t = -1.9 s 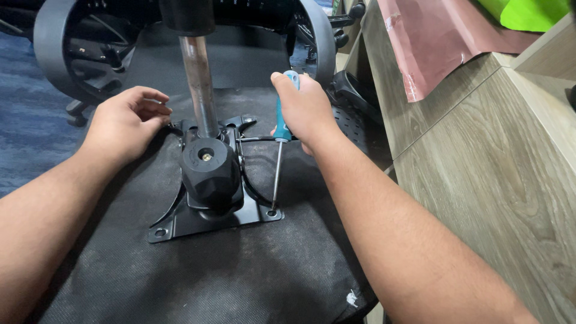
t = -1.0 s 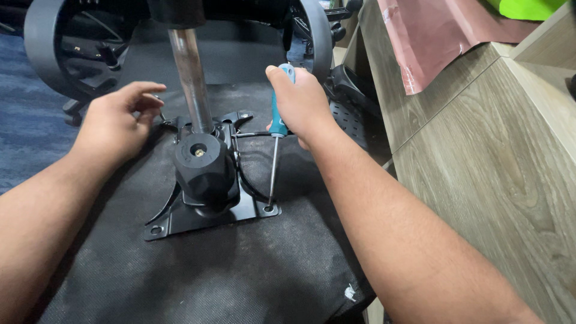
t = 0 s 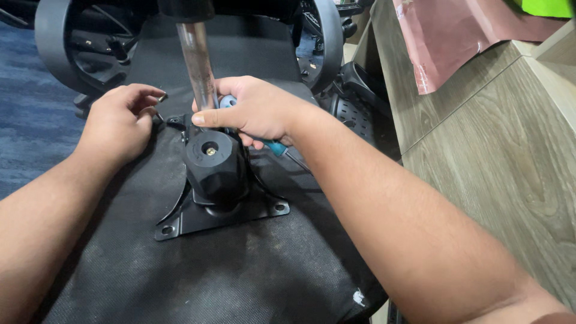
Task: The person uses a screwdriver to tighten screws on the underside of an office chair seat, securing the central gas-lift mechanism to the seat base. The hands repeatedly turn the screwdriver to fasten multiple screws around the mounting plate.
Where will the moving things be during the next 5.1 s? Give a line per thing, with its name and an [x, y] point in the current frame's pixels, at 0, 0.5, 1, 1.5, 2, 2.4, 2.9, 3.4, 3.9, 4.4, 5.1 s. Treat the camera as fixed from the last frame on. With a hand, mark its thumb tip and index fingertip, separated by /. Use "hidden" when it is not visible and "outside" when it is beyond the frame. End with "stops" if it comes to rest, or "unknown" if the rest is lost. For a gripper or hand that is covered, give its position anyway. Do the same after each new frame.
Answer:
teal-handled screwdriver: [278, 148] [275, 151] [275, 154] [274, 154] [287, 135] [288, 21] [215, 54] [199, 58] [176, 56] [173, 50] [171, 54]
small metal screw: [159, 117] [166, 114] [174, 116] [172, 116] [171, 116] [173, 110] [177, 113] [176, 112] stops
left hand: [151, 110]/[159, 94] [159, 109]/[162, 93] [166, 110]/[170, 95] [169, 113]/[174, 92] [164, 116]/[166, 83] [170, 115]/[164, 88] [173, 118]/[173, 107] [173, 119]/[174, 111] [174, 113]/[175, 107] [174, 111]/[177, 105] [176, 112]/[182, 109]
right hand: [194, 121]/[197, 113] [193, 118]/[194, 109] [192, 119]/[192, 111] [192, 118]/[193, 112] [225, 82]/[234, 83] outside [217, 17]/[223, 10] [201, 17]/[206, 8] [172, 10]/[166, 1] outside [149, 5]/outside

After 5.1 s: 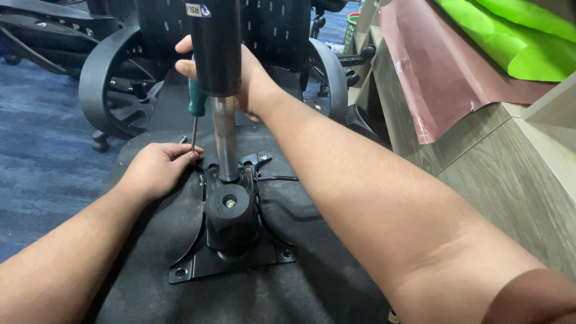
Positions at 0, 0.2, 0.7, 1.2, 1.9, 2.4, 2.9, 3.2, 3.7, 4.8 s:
right hand: [182, 71]/[179, 51] [182, 45]/[171, 37] [196, 53]/[190, 30] [189, 52]/[181, 31] [167, 70]/[169, 44] [166, 75]/[168, 50] [175, 66]/[181, 55] [189, 56]/[181, 34] [170, 68]/[167, 44] [172, 59]/[163, 35]

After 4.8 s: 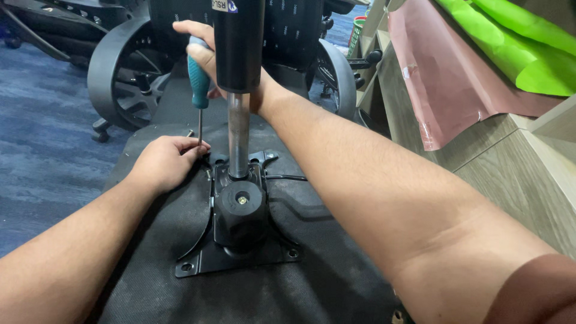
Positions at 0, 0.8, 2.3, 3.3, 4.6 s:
right hand: [187, 54]/[180, 29] [177, 60]/[177, 45] [194, 47]/[187, 33] [179, 67]/[179, 41] [176, 65]/[186, 38]

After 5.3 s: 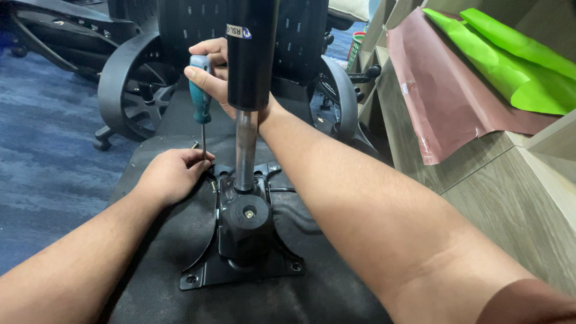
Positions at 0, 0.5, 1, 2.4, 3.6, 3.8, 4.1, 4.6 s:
teal-handled screwdriver: [203, 116] [202, 114] [206, 118] [183, 124] [179, 126] [178, 127] [182, 126] [189, 127]
left hand: [209, 164]/[212, 160] [182, 140]/[187, 126] [208, 83]/[190, 72] [184, 79]/[163, 74] [171, 94]/[159, 75] [173, 89]/[152, 79] [178, 89]/[167, 75] [182, 87]/[184, 79]
right hand: [191, 78]/[192, 54] [190, 78]/[195, 50] [195, 90]/[202, 55] [210, 171]/[220, 179] [214, 173]/[219, 176] stops

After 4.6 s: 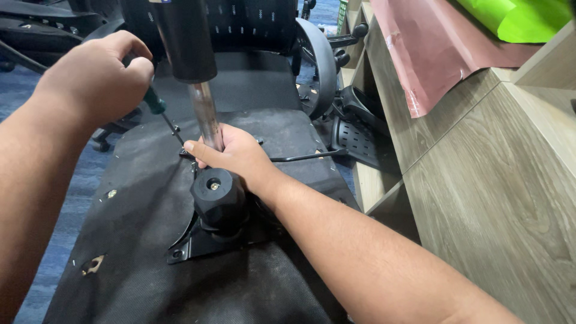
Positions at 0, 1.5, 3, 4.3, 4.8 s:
left hand: [138, 64]/[141, 56] [144, 67]/[118, 64] [158, 75]/[141, 49] [145, 67]/[130, 63] [156, 65]/[130, 59]

